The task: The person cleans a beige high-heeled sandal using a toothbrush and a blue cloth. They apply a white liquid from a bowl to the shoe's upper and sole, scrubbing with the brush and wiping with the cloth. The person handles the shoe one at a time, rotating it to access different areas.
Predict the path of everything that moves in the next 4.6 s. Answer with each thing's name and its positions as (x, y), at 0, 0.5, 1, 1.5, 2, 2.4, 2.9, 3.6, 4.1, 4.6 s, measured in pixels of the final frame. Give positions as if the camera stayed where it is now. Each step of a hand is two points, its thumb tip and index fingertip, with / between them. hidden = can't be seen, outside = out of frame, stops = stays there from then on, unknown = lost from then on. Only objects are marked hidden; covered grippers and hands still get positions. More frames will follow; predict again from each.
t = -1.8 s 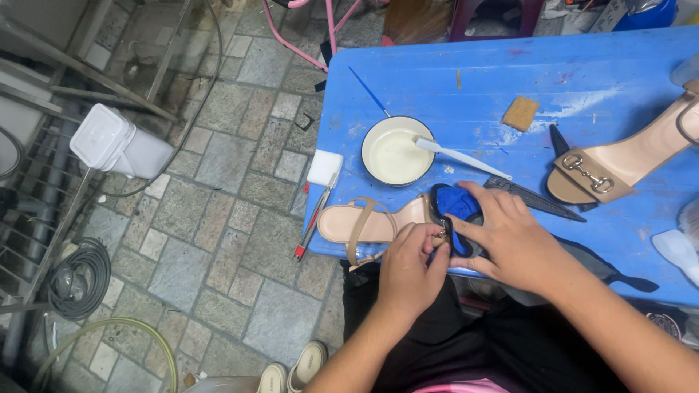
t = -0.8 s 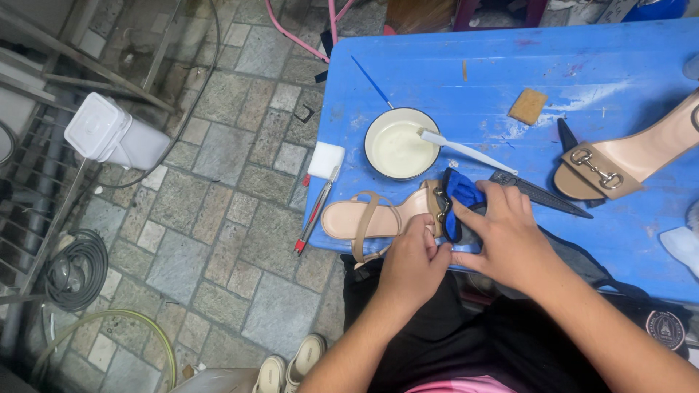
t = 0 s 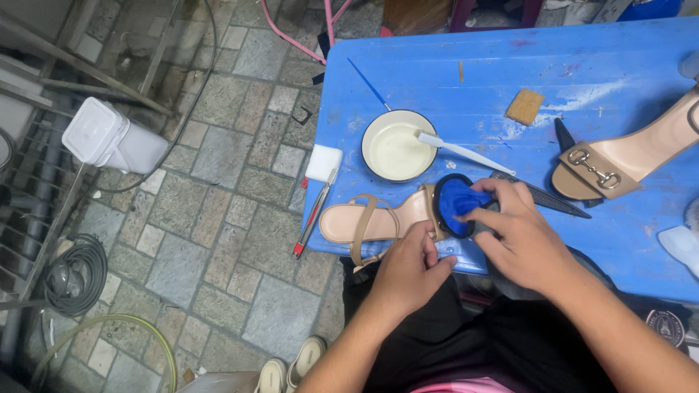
beige high-heeled sandal: (394, 222) (402, 221) (398, 223) (398, 220) (398, 220) (398, 218) (445, 236) (488, 251) (453, 247) (411, 236)
blue and gray cloth: (470, 210) (559, 229) (493, 228) (523, 305) (557, 288) (561, 276) (496, 284) (515, 285) (515, 266) (408, 149)
left hand: (454, 260)/(436, 227) (363, 273)/(365, 286) (328, 216)/(334, 192) (483, 332)/(474, 311) (486, 302)/(488, 284) (352, 249)/(334, 188) (395, 279)/(397, 240) (416, 290)/(405, 250) (394, 279)/(388, 235) (365, 258)/(359, 215)
right hand: (479, 234)/(458, 213) (589, 225)/(584, 215) (478, 279)/(451, 236) (542, 357)/(526, 310) (605, 287)/(556, 246) (549, 274)/(541, 255) (457, 312)/(471, 265) (469, 298)/(491, 270) (492, 269)/(494, 253) (417, 164)/(407, 157)

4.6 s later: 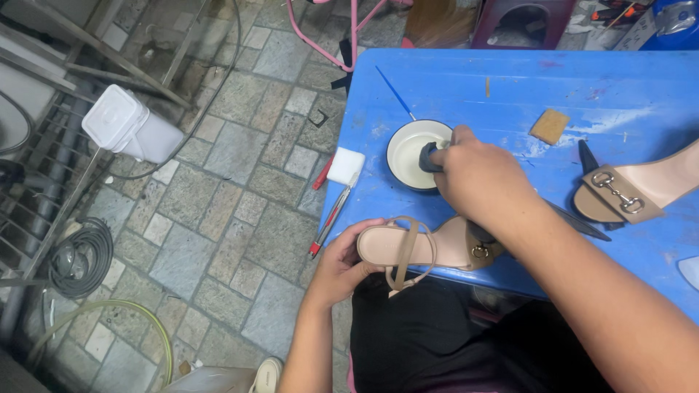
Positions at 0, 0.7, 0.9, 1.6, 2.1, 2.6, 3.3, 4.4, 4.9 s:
beige high-heeled sandal: (431, 247) (437, 245) (437, 244) (433, 244) (464, 253) (478, 252) (462, 248) (462, 245) (488, 284)
blue and gray cloth: (437, 159) (464, 175) (469, 175) (579, 261) (520, 276) (487, 288) (527, 269) (565, 274) (637, 304)
left hand: (384, 265)/(381, 221) (376, 272)/(379, 221) (394, 273)/(387, 230) (400, 270)/(373, 263) (440, 293)/(421, 268) (451, 291)/(426, 266) (431, 283)/(404, 262) (449, 269)/(421, 226) (495, 306)/(482, 226)
right hand: (446, 175)/(435, 168) (443, 168)/(442, 147) (450, 164)/(446, 152) (563, 259)/(562, 247) (499, 278)/(505, 262) (478, 302)/(483, 281) (508, 276)/(514, 257) (547, 270)/(550, 256) (593, 303)/(602, 243)

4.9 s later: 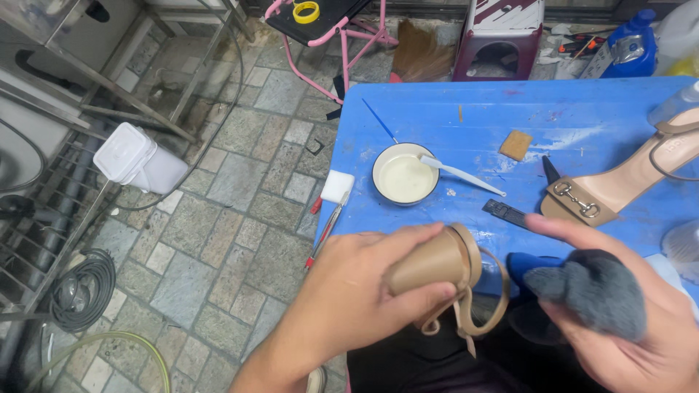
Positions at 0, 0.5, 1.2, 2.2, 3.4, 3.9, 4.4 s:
beige high-heeled sandal: (448, 278) (437, 294) (452, 289) (450, 304) (444, 303) (447, 301) (479, 326)
blue and gray cloth: (579, 293) (502, 279) (510, 275) (507, 291) (496, 281) (495, 280) (556, 297)
left hand: (450, 294)/(438, 227) (441, 263)/(423, 234) (447, 278)/(447, 250) (449, 269)/(447, 260) (439, 269)/(437, 261) (433, 271)/(433, 259) (468, 306)/(456, 275)
right hand: (545, 295)/(547, 242) (483, 281)/(474, 263) (501, 260)/(489, 252) (515, 301)/(497, 283) (504, 288)/(486, 271) (484, 284)/(476, 265) (541, 319)/(519, 280)

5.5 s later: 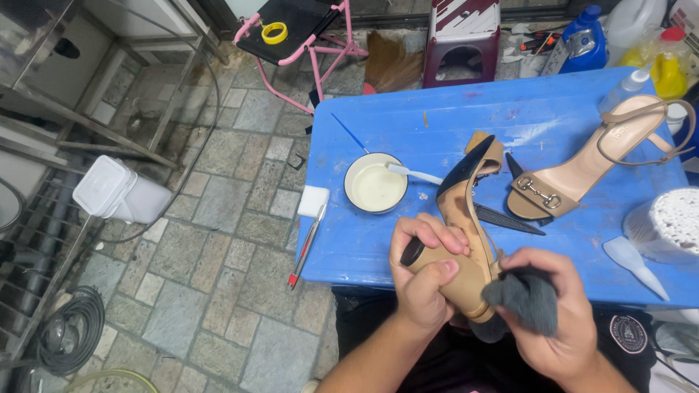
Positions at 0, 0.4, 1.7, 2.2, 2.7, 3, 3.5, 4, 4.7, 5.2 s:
beige high-heeled sandal: (464, 231) (456, 231) (470, 261) (455, 255) (462, 258) (460, 257) (462, 258) (459, 260) (475, 257) (479, 271)
blue and gray cloth: (522, 301) (536, 291) (510, 255) (486, 272) (489, 282) (508, 323) (489, 327) (533, 231) (532, 245) (532, 245)
left hand: (449, 265)/(431, 242) (430, 269)/(415, 248) (433, 304)/(422, 286) (425, 303)/(413, 286) (440, 308)/(432, 297) (414, 284)/(445, 278) (421, 277)/(448, 277) (375, 271)/(428, 276) (385, 286)/(391, 248) (420, 289)/(432, 287)
right hand: (493, 304)/(498, 287) (517, 287)/(516, 266) (513, 258)/(503, 243) (483, 286)/(474, 267) (490, 304)/(478, 282) (493, 335)/(501, 321) (479, 341)/(471, 321) (547, 252)/(560, 227) (481, 263)/(483, 232) (479, 235)/(493, 213)

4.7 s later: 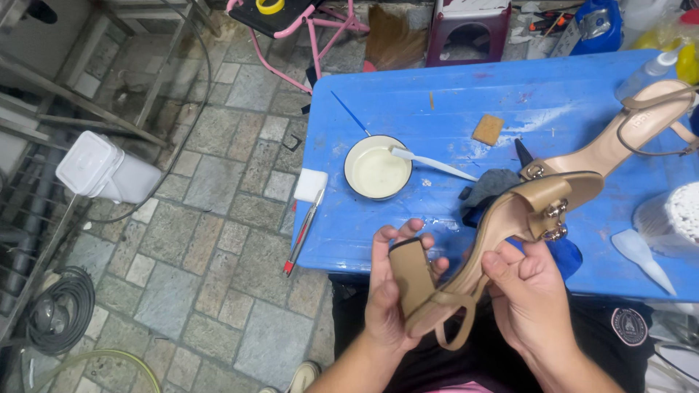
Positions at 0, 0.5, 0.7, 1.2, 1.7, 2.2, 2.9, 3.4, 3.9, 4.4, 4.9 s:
beige high-heeled sandal: (486, 249) (486, 263) (474, 257) (476, 271) (486, 275) (491, 283) (509, 253) (463, 261) (371, 258) (351, 249) (337, 241)
white toothbrush: (434, 164) (434, 164) (434, 164) (434, 164) (434, 164) (434, 164) (434, 164) (434, 164) (434, 164) (406, 152) (402, 169)
left hand: (392, 277)/(399, 238) (425, 280)/(437, 278) (414, 276)/(426, 274) (424, 291)/(437, 290) (454, 302)/(456, 288) (419, 281)/(425, 272) (397, 339)/(409, 328) (467, 320)/(446, 249) (332, 272)/(376, 247) (302, 279)/(354, 243) (303, 284)/(341, 238)
right hand: (490, 255)/(492, 222) (488, 225)/(503, 203) (497, 233)/(502, 205) (501, 238)/(501, 210) (505, 282)/(467, 242) (510, 307)/(482, 236) (507, 281)/(521, 214) (462, 301)/(494, 224) (445, 193)/(453, 182) (418, 160)/(416, 146) (411, 172)/(407, 164)

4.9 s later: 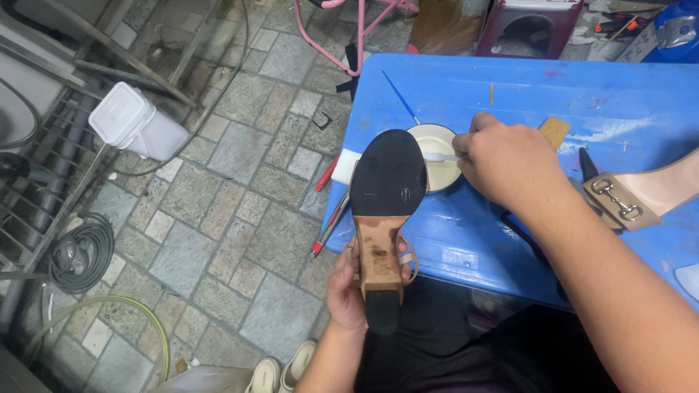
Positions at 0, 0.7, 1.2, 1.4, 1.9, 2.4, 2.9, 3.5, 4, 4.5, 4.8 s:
beige high-heeled sandal: (382, 226) (406, 216) (447, 226) (450, 228) (451, 217) (455, 211) (467, 219) (481, 225) (483, 225) (479, 219) (481, 220)
white toothbrush: (457, 157) (505, 157) (486, 235) (481, 254) (482, 282) (503, 246) (505, 228) (515, 260) (501, 263) (491, 267) (493, 266)
left hand: (344, 267)/(385, 223) (358, 233)/(398, 213) (384, 231)/(436, 223) (386, 231)/(437, 225) (393, 222)/(444, 215) (395, 221)/(447, 210) (415, 230)/(448, 221) (431, 235)/(451, 239) (432, 229)/(455, 231) (428, 226)/(450, 226) (428, 226)/(450, 224)
right hand: (467, 161)/(463, 152) (516, 172)/(520, 154) (508, 262)/(503, 244) (504, 280)/(495, 259) (512, 299)/(506, 282) (524, 268)/(525, 251) (523, 253)/(523, 234) (543, 279)/(529, 263) (527, 277)/(514, 265) (521, 279)/(510, 263) (517, 279)/(509, 261)

